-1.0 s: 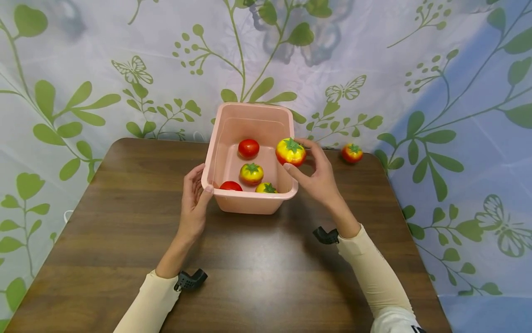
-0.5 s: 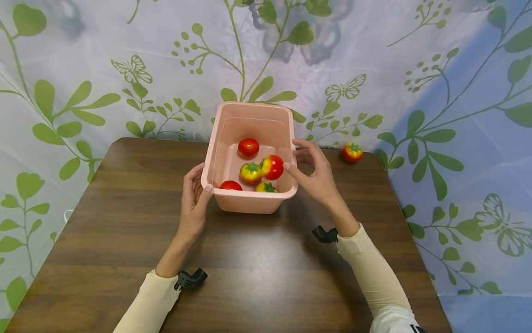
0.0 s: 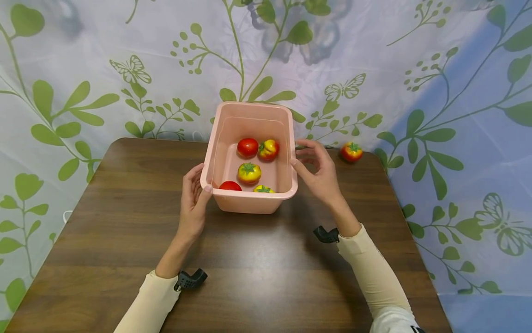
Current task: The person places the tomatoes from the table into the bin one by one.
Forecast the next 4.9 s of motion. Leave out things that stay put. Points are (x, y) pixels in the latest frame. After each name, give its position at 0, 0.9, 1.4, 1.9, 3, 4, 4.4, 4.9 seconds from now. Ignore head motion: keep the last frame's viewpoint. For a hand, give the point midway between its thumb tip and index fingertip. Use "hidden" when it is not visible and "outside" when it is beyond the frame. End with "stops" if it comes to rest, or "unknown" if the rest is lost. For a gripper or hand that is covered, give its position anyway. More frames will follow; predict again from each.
red and yellow tomato: (351, 153) (351, 153) (351, 153) (351, 152) (352, 151) (352, 152) (343, 147) (326, 141)
right hand: (299, 152) (315, 150) (335, 149) (351, 148) (359, 148) (358, 150) (348, 145) (331, 140)

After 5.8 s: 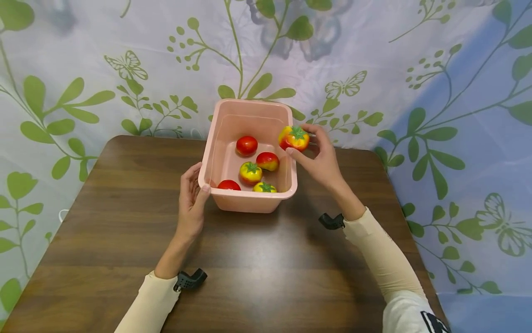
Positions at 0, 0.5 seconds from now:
red and yellow tomato: (294, 140) (269, 172)

